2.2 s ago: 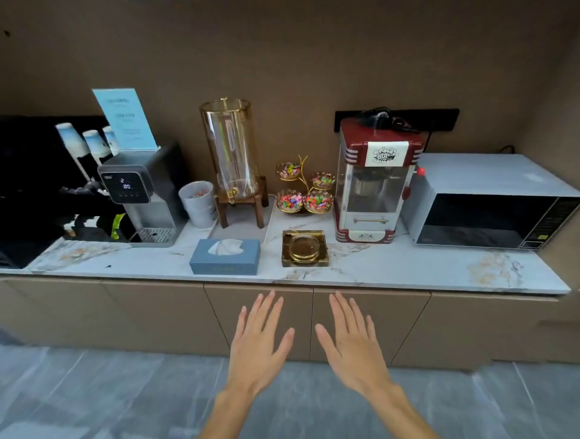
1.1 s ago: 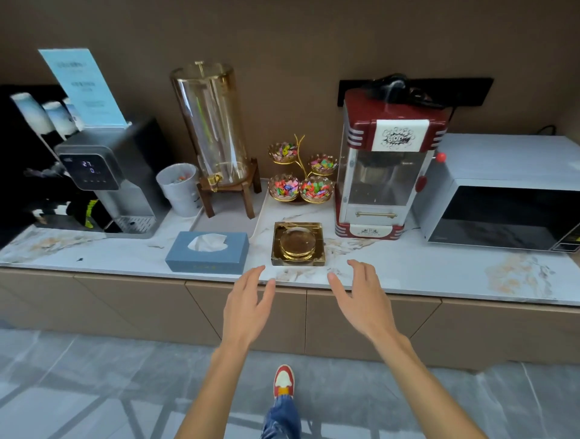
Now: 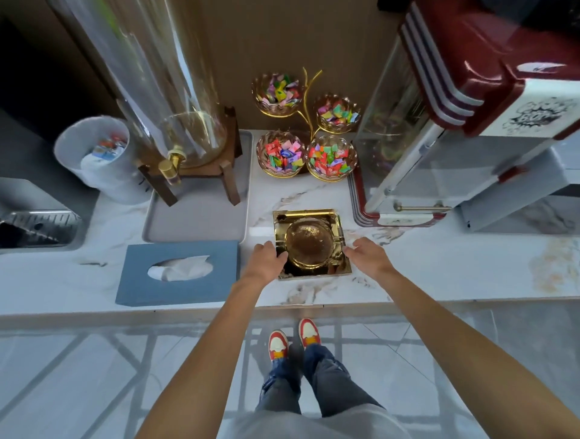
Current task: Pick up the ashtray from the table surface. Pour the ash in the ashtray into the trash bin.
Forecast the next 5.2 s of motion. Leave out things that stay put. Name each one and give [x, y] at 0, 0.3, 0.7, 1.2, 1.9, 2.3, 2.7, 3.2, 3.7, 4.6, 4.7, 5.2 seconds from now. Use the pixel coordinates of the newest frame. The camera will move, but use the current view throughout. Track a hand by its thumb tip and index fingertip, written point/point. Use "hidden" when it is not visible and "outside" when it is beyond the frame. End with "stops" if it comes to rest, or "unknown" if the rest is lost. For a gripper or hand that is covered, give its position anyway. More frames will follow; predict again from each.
square gold glass ashtray: [310, 243] [310, 243] [310, 244] [309, 244] [309, 246] [307, 247] [314, 253] [387, 274] outside outside outside hidden
left hand: [284, 251]/[273, 250] [292, 237]/[276, 231] [286, 239]/[274, 232] [290, 250]/[276, 237] [289, 248]/[274, 236] [290, 246]/[275, 232] [290, 251]/[279, 232] [357, 262]/[357, 210] outside outside outside unknown
right hand: [344, 245]/[352, 244] [336, 232]/[342, 240] [331, 237]/[342, 235] [330, 240]/[340, 240] [329, 241]/[341, 246] [329, 247]/[339, 241] [346, 245]/[349, 238] [435, 274]/[438, 249] outside unknown

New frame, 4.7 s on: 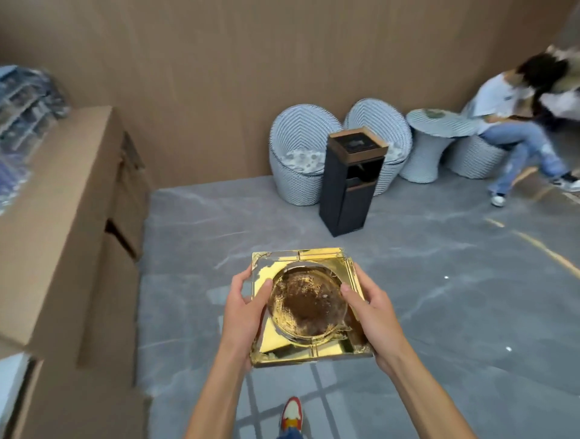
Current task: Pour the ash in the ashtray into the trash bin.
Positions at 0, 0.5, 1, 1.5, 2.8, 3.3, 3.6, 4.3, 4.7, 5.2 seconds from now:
square gold glass ashtray: [308, 304] [353, 213] [397, 169] [416, 146] [394, 152] [382, 172] [375, 175] [372, 174] stops
left hand: [269, 279]/[259, 265] [326, 197]/[323, 183] [375, 158]/[369, 148] [398, 145]/[385, 136] [386, 157]/[372, 149] [374, 175]/[365, 169] [367, 176]/[361, 174] [364, 172]/[359, 172] stops
right hand: [342, 284]/[343, 257] [382, 206]/[387, 191] [418, 161]/[422, 153] [427, 140]/[432, 129] [401, 150]/[396, 144] [387, 170]/[384, 168] [381, 172]/[377, 171] [377, 171]/[376, 173] [377, 170]/[376, 172] [376, 167]/[375, 167]

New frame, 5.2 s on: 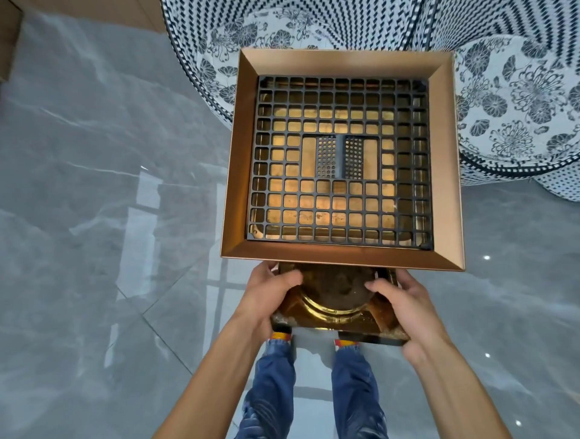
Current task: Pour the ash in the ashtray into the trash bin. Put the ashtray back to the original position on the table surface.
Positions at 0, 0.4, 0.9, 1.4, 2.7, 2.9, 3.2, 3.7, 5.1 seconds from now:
square gold glass ashtray: [335, 293] [332, 304] [334, 307] [336, 303] hidden hidden hidden hidden hidden
left hand: [305, 277]/[290, 264] [304, 299]/[286, 281] [305, 304]/[296, 291] [302, 308]/[297, 286] unknown
right hand: [365, 278]/[371, 268] [359, 298]/[362, 283] [361, 300]/[368, 289] [365, 302]/[376, 275] unknown

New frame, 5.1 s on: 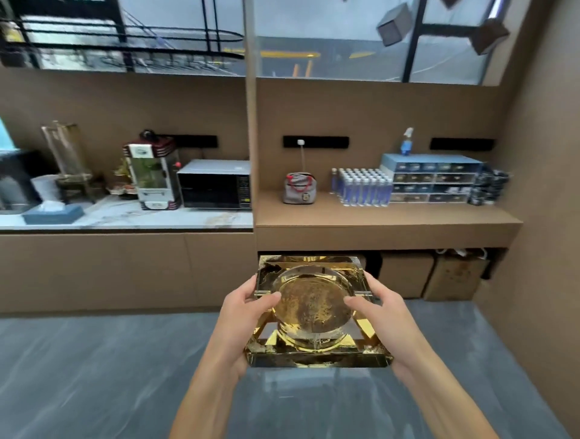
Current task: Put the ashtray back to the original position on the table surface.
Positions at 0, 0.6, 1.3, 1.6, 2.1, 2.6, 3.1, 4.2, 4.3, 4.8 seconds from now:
square gold glass ashtray: [314, 309] [189, 247] [134, 198] [121, 189] [80, 179] [67, 173] [79, 168] [98, 195] [101, 197] [106, 204]
left hand: [280, 293]/[270, 271] [159, 246]/[156, 234] [110, 200]/[105, 191] [99, 190]/[91, 185] [63, 181]/[56, 169] [53, 176]/[52, 167] [67, 171]/[68, 163] [90, 196]/[92, 193] [93, 198]/[95, 196] [98, 206]/[100, 203]
right hand: [348, 296]/[353, 266] [215, 237]/[214, 218] [151, 190]/[151, 178] [135, 179]/[139, 170] [98, 176]/[103, 167] [83, 169]/[91, 162] [93, 167]/[101, 162] [110, 196]/[117, 197] [112, 199]/[118, 199] [116, 205]/[121, 206]

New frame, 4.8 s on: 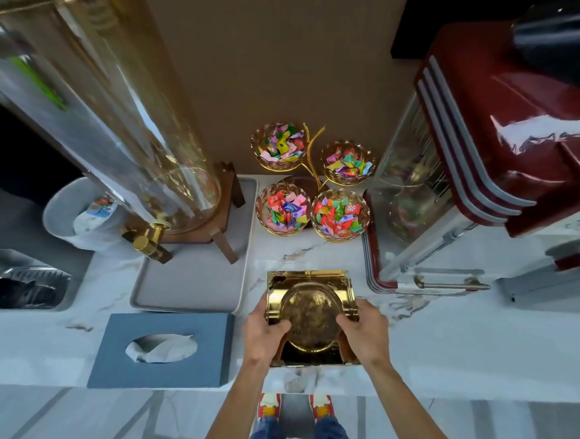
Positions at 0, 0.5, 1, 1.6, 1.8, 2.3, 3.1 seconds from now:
square gold glass ashtray: [311, 318] [310, 308] stops
left hand: [288, 321]/[276, 290] [289, 311]/[267, 278] [287, 308]/[265, 276] [286, 310]/[264, 277] [287, 310]/[265, 276] [288, 308]/[269, 275] [273, 295]/[266, 280]
right hand: [339, 315]/[345, 309] [337, 302]/[344, 294] [333, 301]/[339, 302] [333, 300]/[342, 294] [333, 301]/[344, 292] [334, 301]/[342, 301] [339, 307]/[352, 292]

